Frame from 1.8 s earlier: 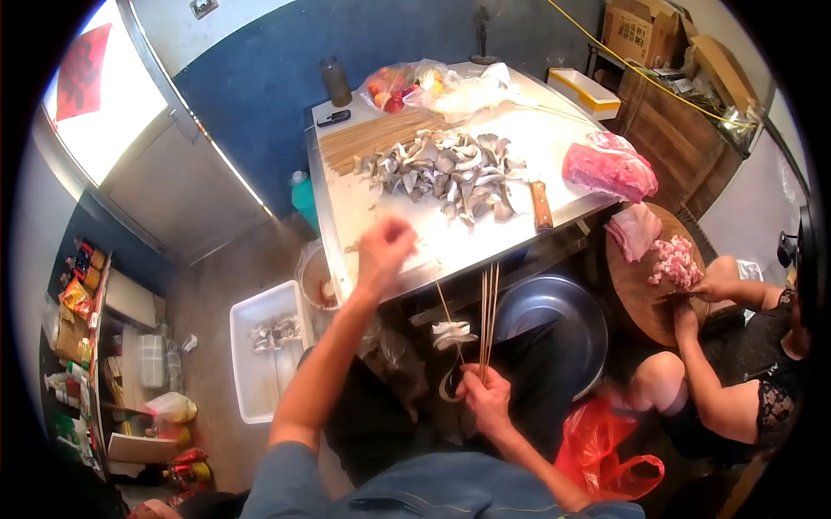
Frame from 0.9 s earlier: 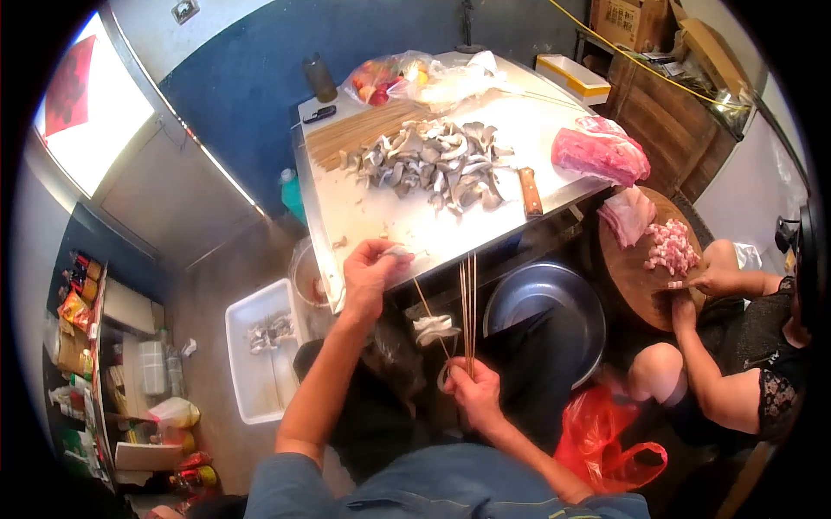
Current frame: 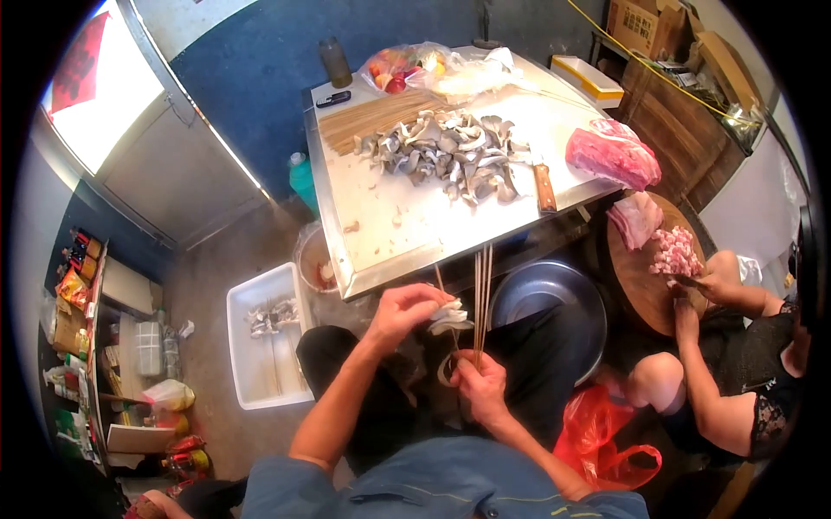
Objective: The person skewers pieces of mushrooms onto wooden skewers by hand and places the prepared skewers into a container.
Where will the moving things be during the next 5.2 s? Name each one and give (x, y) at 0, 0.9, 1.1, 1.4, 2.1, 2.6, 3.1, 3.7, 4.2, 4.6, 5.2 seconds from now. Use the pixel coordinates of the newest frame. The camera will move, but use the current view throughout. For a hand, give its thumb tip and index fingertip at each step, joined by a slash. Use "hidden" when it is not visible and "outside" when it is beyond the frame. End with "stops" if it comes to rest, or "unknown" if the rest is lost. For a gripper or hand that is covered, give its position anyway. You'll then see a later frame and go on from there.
oyster mushroom piece: hidden (388, 155) (385, 173) (395, 209) (420, 268) (436, 293) (436, 305) (441, 304) (433, 307) (429, 310) hidden
oyster mushroom piece: hidden hidden hidden hidden (376, 179) (376, 179) (374, 174) (378, 189) (424, 265) (415, 268) (443, 296)
left hand: (434, 306)/(444, 303) (388, 167)/(387, 164) (382, 183)/(386, 177) (390, 206)/(393, 200) (409, 266)/(409, 254) (418, 296)/(427, 286) (365, 174)/(373, 162) (374, 191)/(377, 177) (414, 266)/(414, 260) (404, 266)/(401, 266) (419, 225)/(418, 224)

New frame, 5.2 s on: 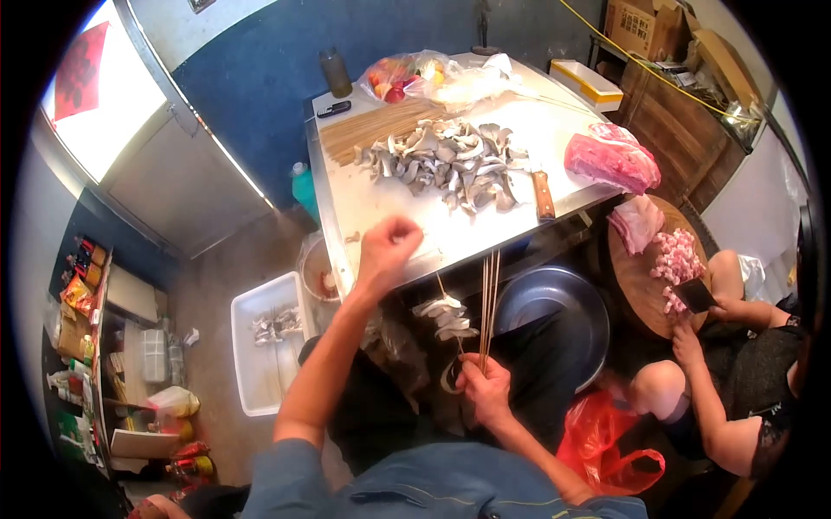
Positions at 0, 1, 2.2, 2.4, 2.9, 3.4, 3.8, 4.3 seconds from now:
bunch of bare wooden skewers: (488, 311) (479, 317) (477, 321) (475, 323) (486, 318) (505, 317) (502, 315) (485, 320)
wooden skewer with mushroom pieces: (449, 319) (444, 327) (440, 333) (442, 337) (446, 325) (468, 322) (463, 320) (446, 328)
oyster mushroom piece: (441, 305) (437, 312) (432, 321) hidden hidden hidden hidden hidden
oyster mushroom piece: hidden (400, 225) (423, 290) (426, 308) (440, 310) (463, 307) (457, 307) (437, 314)
oyster mushroom piece: hidden hidden hidden hidden hidden (408, 170) (421, 216) (432, 277)
left hand: (417, 235)/(416, 234) (403, 231)/(403, 211) (414, 277)/(420, 279) (425, 296)/(428, 298) (411, 204)/(410, 204) (414, 173)/(407, 172) (424, 217)/(418, 216) (425, 274)/(422, 268)
right hand: (466, 364)/(460, 357) (462, 371)/(456, 365) (460, 375)/(453, 368) (459, 377)/(453, 371) (465, 371)/(459, 366) (482, 366)/(477, 361) (480, 364)/(473, 360) (465, 373)/(460, 368)

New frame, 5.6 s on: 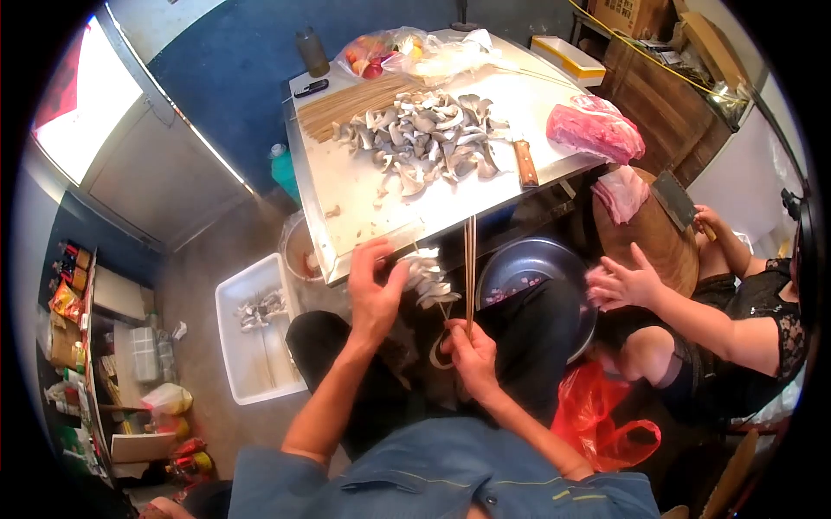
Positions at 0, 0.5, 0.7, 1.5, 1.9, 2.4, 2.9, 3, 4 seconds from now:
bunch of bare wooden skewers: (470, 279) (431, 283) (445, 290) (431, 302) (437, 304) (439, 304) (448, 306) stops
wooden skewer with mushroom pieces: (430, 280) (410, 286) (385, 277) (360, 274) (364, 275) (372, 283) (390, 288) (387, 287) (402, 310)
oyster mushroom piece: (422, 261) (400, 271) (370, 260) (338, 254) (348, 258) (355, 263) (379, 274) (376, 274) (391, 292)
left hand: (400, 261)/(391, 254) (413, 291)/(414, 274) (381, 276)/(381, 257) (356, 269)/(350, 250) (364, 276)/(360, 255) (363, 279)/(370, 264) (387, 289)/(392, 276) (380, 285)/(385, 272) (379, 300)/(380, 292)
right hand: (454, 330)/(445, 326) (440, 333)/(435, 328) (443, 338)/(437, 342) (438, 357)/(432, 349) (440, 359)/(433, 352) (436, 358)/(431, 353) (441, 359)/(435, 354) stops

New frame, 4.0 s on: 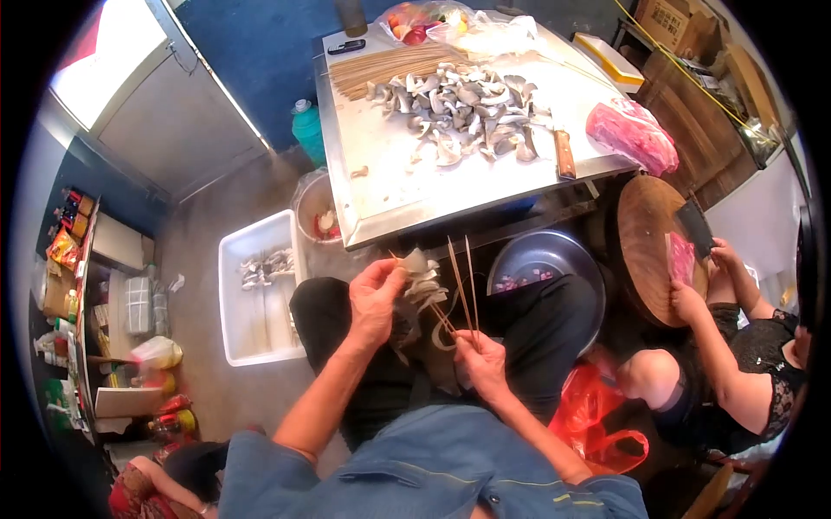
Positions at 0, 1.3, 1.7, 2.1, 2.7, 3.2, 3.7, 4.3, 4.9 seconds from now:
bunch of bare wooden skewers: (465, 288) (430, 285) (424, 286) (419, 289) (397, 267) (389, 302) (389, 308) (411, 291) (447, 296)
wooden skewer with mushroom pieces: (423, 284) (412, 313) (408, 320) (355, 285) (218, 299) (276, 318) (282, 318) stops
left hand: (402, 271)/(404, 262) (405, 284)/(409, 285) (405, 302)/(411, 303) (331, 264)/(331, 248) (238, 306)/(239, 291) (278, 315)/(282, 315) (281, 316)/(274, 321) (274, 297)/(265, 300) (403, 146)/(401, 145)
right hand: (460, 341)/(455, 334) (437, 335)/(436, 330) (428, 337)/(425, 342) (430, 344)/(427, 345) (403, 314)/(396, 317) (403, 348)/(399, 349) (411, 345)/(404, 351) (428, 346)/(424, 339) (451, 354)/(453, 355)

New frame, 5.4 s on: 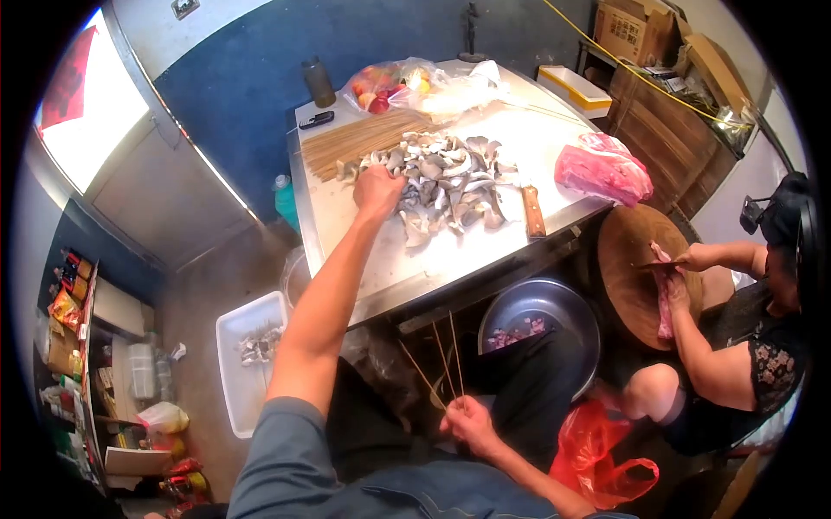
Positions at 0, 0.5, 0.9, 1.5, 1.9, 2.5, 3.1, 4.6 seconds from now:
bunch of bare wooden skewers: (452, 361) (448, 359) (448, 336) (447, 344) (443, 344) (470, 334) (473, 335) (451, 344)
single wooden skewer: (422, 374) (418, 372) (415, 349) (414, 355) (410, 356) (437, 346) (439, 347) (420, 361)
oyster mushroom piece: (393, 178) (375, 194) (365, 243) (391, 315) (384, 318) (436, 351) (438, 353) (421, 367)
oyster mushroom piece: hidden hidden (390, 249) hidden hidden hidden (390, 263) (405, 323)
left hand: (403, 181)/(393, 185) (375, 198)/(375, 189) (357, 240)/(354, 233) (378, 315)/(376, 305) (373, 319)/(370, 310) (416, 336)/(421, 335) (388, 255)/(389, 254) (391, 317)/(387, 324)
right hand: (450, 410)/(450, 410) (446, 409)/(444, 409) (440, 395)/(437, 392) (438, 398)/(436, 397) (435, 401)/(433, 399) (450, 389)/(447, 386) (455, 391)/(452, 389) (438, 401)/(436, 399)

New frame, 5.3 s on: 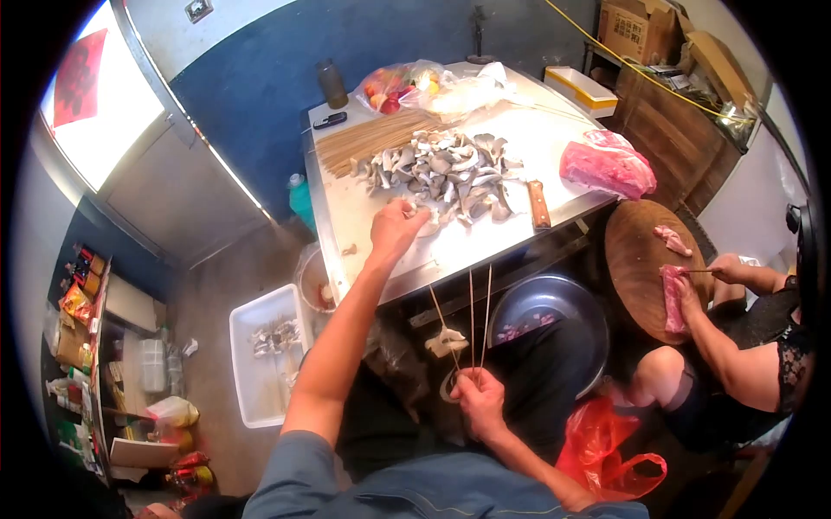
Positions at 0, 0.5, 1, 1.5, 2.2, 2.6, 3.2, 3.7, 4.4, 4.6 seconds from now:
bunch of bare wooden skewers: (479, 322) (475, 320) (462, 326) (473, 322) (486, 321) (484, 320) stops
single wooden skewer: (444, 331) (441, 333) (431, 344) (441, 336) (453, 333) (449, 331) (441, 337) (448, 331) stops
oyster mushroom piece: (418, 211) (419, 258) (410, 296) (438, 336) (450, 331) (447, 330) (435, 333) (450, 332) stops
oyster mushroom piece: hidden (418, 213) (418, 213) (418, 213) (425, 214) (424, 236) (419, 285) (441, 326) stops
oyster mushroom piece: hidden hidden hidden hidden hidden hidden (355, 172) (355, 172) (363, 166) (371, 183)
left hand: (424, 213)/(410, 213) (408, 255)/(407, 248) (395, 288)/(400, 286) (433, 334)/(433, 333) (418, 219)/(418, 213) (415, 241)/(414, 232) (418, 288)/(415, 285) (426, 335)/(441, 326) (383, 180)/(374, 180) (379, 194)/(377, 195)

